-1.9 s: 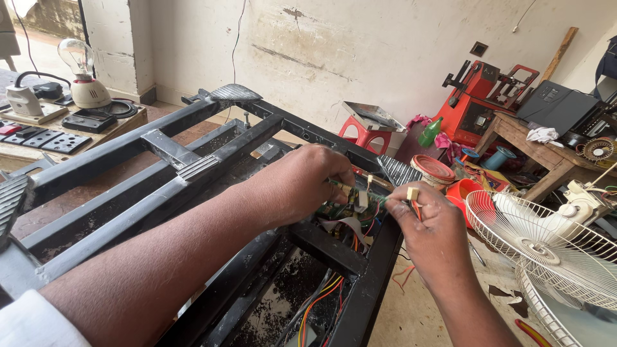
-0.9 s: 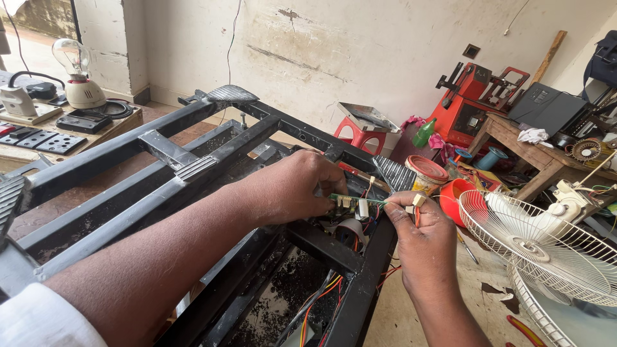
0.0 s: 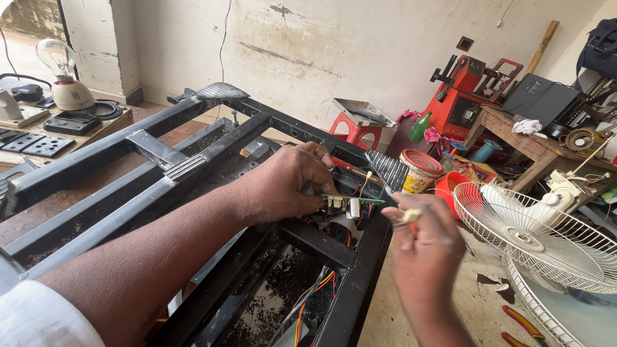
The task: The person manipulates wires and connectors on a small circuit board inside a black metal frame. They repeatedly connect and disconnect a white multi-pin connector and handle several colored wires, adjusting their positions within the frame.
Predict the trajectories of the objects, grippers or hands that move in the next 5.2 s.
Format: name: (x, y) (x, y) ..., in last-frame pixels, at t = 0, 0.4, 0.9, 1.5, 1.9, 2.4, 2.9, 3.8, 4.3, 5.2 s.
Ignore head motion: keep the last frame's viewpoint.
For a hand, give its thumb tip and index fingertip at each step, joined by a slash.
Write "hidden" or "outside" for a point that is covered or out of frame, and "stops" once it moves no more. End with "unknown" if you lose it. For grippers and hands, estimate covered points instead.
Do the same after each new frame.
small green circuit board: (353, 200) (353, 199) (353, 201) (350, 212) (351, 218) (353, 209) (356, 204) stops
white multi-pin connector with red and orange wires: (412, 215) (448, 224) (383, 241) (379, 225) (368, 227) (352, 235) (355, 219) stops
left hand: (322, 205)/(331, 200) (324, 202)/(333, 197) (327, 206)/(336, 200) (324, 220)/(335, 211) (320, 226)/(335, 217) (326, 218)/(333, 206) (331, 210)/(337, 201) stops
right hand: (395, 210)/(398, 203) (438, 236)/(427, 238) (390, 240)/(386, 225) (388, 237)/(384, 228) (379, 243)/(378, 243) (366, 248)/(365, 243) (362, 236)/(362, 231) stops

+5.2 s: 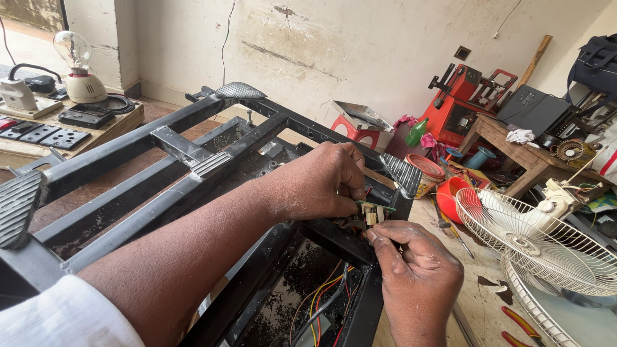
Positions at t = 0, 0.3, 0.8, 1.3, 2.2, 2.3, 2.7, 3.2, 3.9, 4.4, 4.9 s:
small green circuit board: (374, 206) (374, 207) (374, 214) (374, 213) (375, 208) (375, 208) (373, 209) (374, 211) (374, 210) (378, 212) (383, 218)
white multi-pin connector with red and orange wires: (371, 219) (373, 220) (380, 226) (383, 233) (372, 222) (373, 222) (372, 222) (372, 224) (373, 222) (376, 229) (375, 236)
left hand: (351, 210)/(354, 202) (353, 210)/(355, 203) (349, 217)/(357, 208) (350, 215)/(357, 207) (348, 212)/(351, 206) (350, 211)/(353, 205) (351, 211)/(355, 206) (350, 215)/(353, 206) (349, 215)/(353, 209) (357, 223)/(358, 214) (358, 233)/(365, 224)
right hand: (375, 236)/(377, 231) (376, 232)/(380, 227) (382, 243)/(388, 234) (386, 245)/(392, 237) (377, 236)/(378, 226) (376, 235)/(379, 227) (375, 237)/(379, 227) (379, 240)/(380, 232) (375, 235)/(381, 229) (383, 240)/(386, 228) (377, 249)/(382, 238)

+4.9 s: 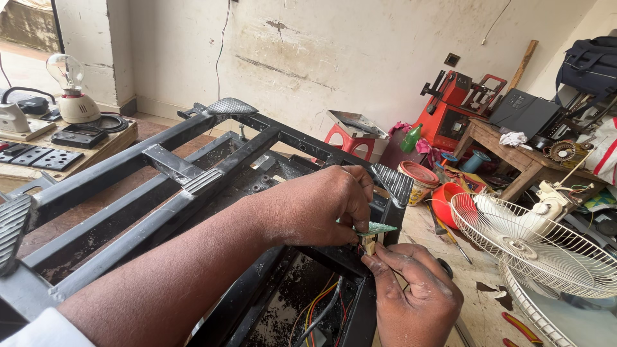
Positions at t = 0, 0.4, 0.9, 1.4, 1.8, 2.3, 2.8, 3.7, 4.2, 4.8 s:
small green circuit board: (376, 228) (374, 226) (372, 227) (365, 230) (364, 228) (364, 229) (364, 229) (371, 214) (371, 217) (360, 222)
white multi-pin connector with red and orange wires: (369, 247) (369, 244) (367, 245) (364, 248) (363, 242) (363, 244) (362, 241) (364, 228) stops
left hand: (352, 244)/(359, 235) (352, 244)/(358, 235) (347, 247)/(362, 238) (348, 249)/(362, 241) (344, 241)/(362, 235) (344, 244)/(358, 235) (342, 244)/(355, 237) (356, 218)/(359, 211) (362, 225)/(369, 217) (345, 233)/(356, 228)
right hand: (373, 260)/(376, 248) (371, 256)/(375, 248) (367, 255)/(388, 225) (366, 261)/(370, 232) (363, 251)/(371, 226) (360, 254)/(371, 229) (361, 251)/(370, 229) (374, 193)/(366, 182) (365, 194)/(356, 191) (364, 195)/(352, 190)

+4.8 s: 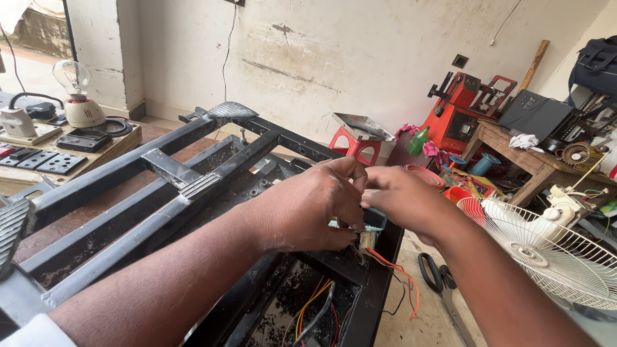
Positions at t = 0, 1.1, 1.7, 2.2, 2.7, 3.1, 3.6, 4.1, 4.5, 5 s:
small white connector with thin wires: hidden hidden hidden hidden (365, 177) (373, 191) (364, 187) (364, 190) (363, 192) (365, 197)
left hand: (344, 239)/(355, 234) (342, 234)/(349, 228) (346, 234)/(351, 225) (344, 232)/(353, 223) (337, 237)/(350, 231) (337, 253)/(342, 247) (331, 262)/(342, 252) stops
right hand: (365, 200)/(353, 194) (379, 191)/(375, 184) (370, 214)/(362, 207) (367, 226)/(357, 222) (363, 205)/(363, 196) (361, 205)/(360, 199) (375, 220)/(373, 214) (358, 224)/(359, 213) (371, 210)/(360, 202) (364, 227)/(357, 219)

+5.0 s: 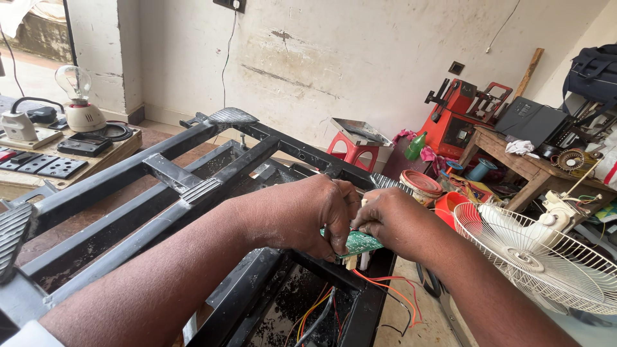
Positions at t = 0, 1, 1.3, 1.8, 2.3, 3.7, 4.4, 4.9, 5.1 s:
small green circuit board: (358, 242) (351, 226) (361, 235) (359, 238) (364, 239) (360, 224) (362, 217) (352, 214) (351, 208)
white multi-pin connector with red and orange wires: (351, 262) (351, 262) (351, 262) (351, 262) (351, 262) (351, 262) (351, 262) (360, 215) (357, 209)
small white connector with thin wires: (363, 202) hidden hidden (360, 194) (385, 180) (416, 179) (399, 188) (387, 194) (387, 194)
left hand: (328, 265)/(338, 255) (338, 228)/(345, 223) (338, 234)/(345, 233) (332, 243)/(345, 238) (328, 247)/(336, 238) (326, 216)/(334, 215) (330, 211)/(341, 206) (339, 211)/(333, 210) (337, 198)/(331, 202)
right hand: (362, 232)/(356, 224) (363, 228)/(359, 226) (362, 227)/(363, 224) (367, 225)/(369, 225) (386, 212)/(393, 209) (406, 218)/(419, 225) (397, 240)/(404, 233) (372, 226)/(373, 216) (385, 230)/(378, 220)

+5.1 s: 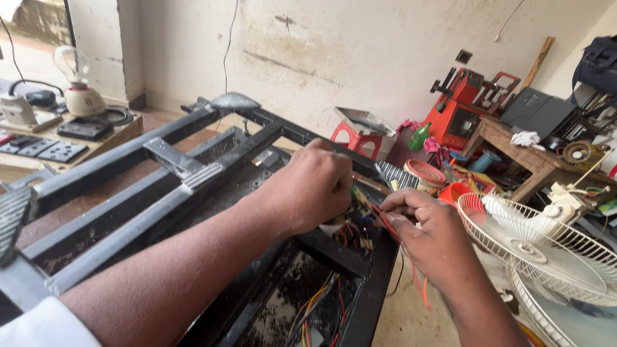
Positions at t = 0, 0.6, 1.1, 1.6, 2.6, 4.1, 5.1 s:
small white connector with thin wires: (394, 185) (375, 212) (375, 199) (379, 194) hidden hidden hidden
left hand: (341, 186)/(335, 190) (340, 192)/(332, 192) (340, 192)/(335, 193) (344, 195)/(339, 192) (347, 197)/(344, 194) (348, 197)/(347, 195) (348, 186)/(346, 183)
right hand: (389, 219)/(382, 209) (387, 222)/(374, 203) (383, 208)/(380, 210) (385, 206)/(378, 198) (378, 216)/(377, 211) (378, 213)/(378, 211) (380, 207)/(384, 182)

